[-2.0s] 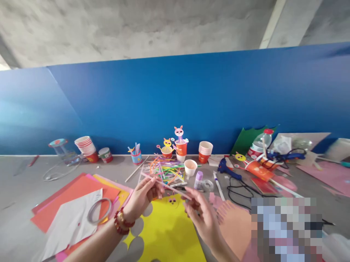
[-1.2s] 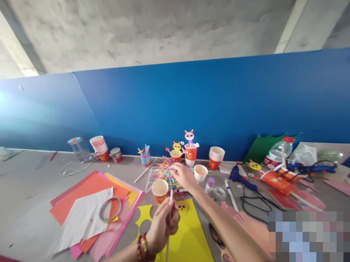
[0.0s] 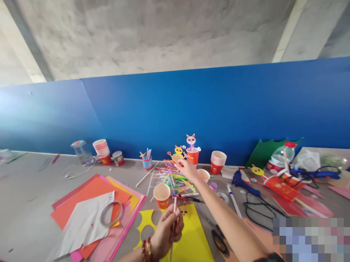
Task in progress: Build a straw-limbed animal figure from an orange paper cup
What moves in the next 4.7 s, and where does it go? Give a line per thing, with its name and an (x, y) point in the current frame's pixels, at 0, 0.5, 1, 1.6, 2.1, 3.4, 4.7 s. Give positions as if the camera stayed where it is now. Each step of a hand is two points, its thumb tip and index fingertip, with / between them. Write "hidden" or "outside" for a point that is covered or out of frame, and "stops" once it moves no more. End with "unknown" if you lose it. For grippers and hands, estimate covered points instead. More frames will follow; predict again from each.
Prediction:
pale pink straw: (173, 227) (172, 223) (175, 224) (182, 216) (179, 226) (167, 216) (180, 245)
pair of orange straws: (171, 162) (187, 211) (195, 230) (196, 243) (193, 230) (172, 211) (188, 240)
left hand: (180, 209)/(178, 217) (181, 202)/(180, 208) (186, 211)/(184, 218) (190, 219)/(189, 227) (190, 218)/(191, 226) (173, 196)/(170, 201) (187, 213)/(194, 234)
right hand: (174, 165)/(175, 166) (187, 219)/(189, 221) (190, 222)/(192, 229) (193, 229)/(193, 239) (196, 230)/(196, 238) outside (195, 219)/(193, 221)

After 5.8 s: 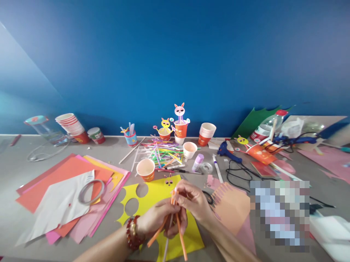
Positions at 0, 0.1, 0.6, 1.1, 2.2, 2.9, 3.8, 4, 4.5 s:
pale pink straw: (170, 227) (171, 227) (173, 226) (172, 227) (174, 222) (175, 215) (168, 201) (169, 201) (165, 204)
pair of orange straws: (171, 221) (172, 222) (172, 221) (172, 222) (173, 221) (174, 217) (167, 205) stops
small clear tape roll: (206, 168) (206, 168) (206, 168) (206, 168) (206, 168) (206, 168) (206, 168) (207, 166) (215, 161)
left hand: (180, 205)/(184, 222) (181, 205)/(186, 223) (180, 202)/(190, 218) (180, 203)/(183, 219) (181, 205)/(193, 211) (179, 194)/(185, 209) (173, 185)/(175, 197) (173, 184)/(176, 194) (170, 182)/(174, 192)
right hand: (174, 194)/(176, 200) (175, 195)/(177, 202) (173, 194)/(175, 200) (177, 189)/(176, 199) (173, 192)/(173, 201) (174, 188)/(174, 200) (208, 166)/(203, 167) (214, 168)/(210, 166) (218, 163)/(217, 164)

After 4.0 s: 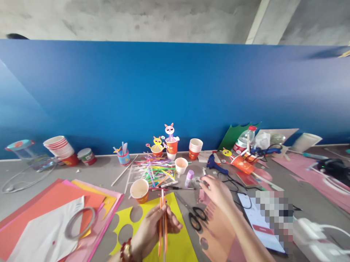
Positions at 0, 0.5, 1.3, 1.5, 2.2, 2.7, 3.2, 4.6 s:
pale pink straw: (164, 224) (160, 228) (165, 222) (162, 220) (158, 217) (161, 221) stops
pair of orange straws: (163, 226) (161, 227) (167, 237) (165, 233) (161, 223) (163, 225) stops
small clear tape roll: (198, 181) (204, 176) (182, 218) (177, 213) (171, 207) (173, 212) stops
left hand: (167, 205)/(170, 216) (163, 203)/(168, 213) (170, 214)/(177, 227) (166, 214)/(174, 224) (159, 200)/(165, 205) (163, 204)/(169, 212) stops
right hand: (204, 183)/(201, 182) (206, 178)/(206, 179) (189, 222)/(183, 223) (183, 215)/(180, 220) (176, 197)/(180, 211) (167, 143)/(168, 141) (176, 137)/(174, 139) (175, 144)/(172, 142)

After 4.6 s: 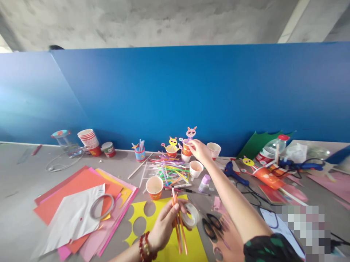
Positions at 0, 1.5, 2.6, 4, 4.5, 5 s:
pale pink straw: (177, 218) (177, 218) (170, 211) (160, 204) (167, 214) (169, 215)
pair of orange straws: (179, 224) (179, 223) (172, 216) (165, 212) (171, 219) (172, 220)
small clear tape roll: (189, 215) (190, 215) (182, 206) (174, 201) (179, 206) (181, 209)
orange cup with pink animal figure: (189, 146) (191, 142) (137, 139) hidden (135, 155) (133, 157)
small blue holder cup: (140, 155) (140, 155) (140, 155) hidden (138, 171) (137, 172)
left hand: (179, 203)/(185, 213) (178, 202)/(184, 212) (170, 198)/(178, 205) (160, 197)/(170, 201) (164, 202)/(173, 208) (166, 204)/(176, 210)
right hand: (190, 146)/(188, 143) (193, 142)/(192, 143) (137, 140)/(136, 136) unknown

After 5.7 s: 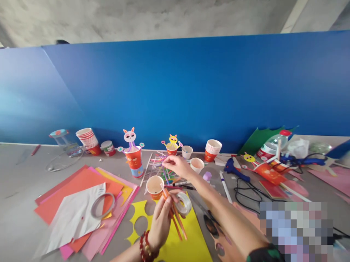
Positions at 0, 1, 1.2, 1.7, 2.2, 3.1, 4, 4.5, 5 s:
pale pink straw: (171, 209) (174, 215) (175, 216) (176, 225) (173, 216) (177, 226) (168, 193) (173, 199) (176, 201)
pair of orange straws: (175, 216) (177, 222) (178, 223) (179, 229) (174, 221) (170, 224) (167, 197) (173, 205) (175, 205)
small clear tape roll: (183, 203) (189, 202) (188, 204) (190, 209) (188, 205) (182, 205) (186, 201) (185, 199) (185, 199)
left hand: (171, 197)/(177, 202) (175, 201)/(182, 210) (174, 205)/(183, 214) (175, 216)/(188, 224) (169, 204)/(177, 213) (168, 198)/(171, 207) (170, 198)/(176, 202) (178, 205)/(181, 202) (175, 205)/(179, 205)
right hand: (162, 163)/(164, 165) (196, 206)/(193, 204) (196, 207)/(192, 204) (196, 210)/(192, 215) (195, 210)/(191, 210) (190, 212)/(187, 217) (188, 208)/(191, 210) (186, 208)/(187, 208) (185, 207)/(187, 209)

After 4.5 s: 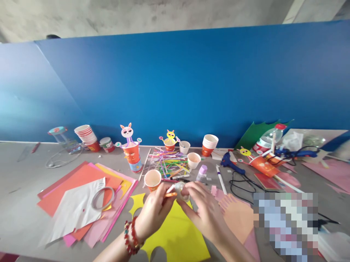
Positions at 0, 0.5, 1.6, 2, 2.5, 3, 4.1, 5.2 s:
pale pink straw: (169, 191) (172, 192) (162, 216) (160, 218) (161, 211) (164, 209) (168, 212) (169, 210)
pair of orange straws: (169, 196) (171, 196) (159, 218) (157, 216) (158, 209) (163, 209) (165, 211) (167, 211)
small clear tape roll: (180, 190) (180, 190) (188, 200) (184, 205) hidden hidden hidden hidden
left hand: (173, 196)/(176, 192) (171, 196)/(175, 195) (173, 201)/(172, 205) (171, 202)/(170, 205) (169, 191)/(169, 193) (170, 188)/(174, 194) (175, 190)/(175, 200) (177, 191)/(177, 200)
right hand: (182, 198)/(182, 198) (181, 197)/(182, 199) (179, 200)/(192, 204) (180, 205)/(181, 202) (183, 197)/(187, 205) (180, 194)/(183, 201) (175, 186)/(180, 193) (178, 185)/(181, 190)

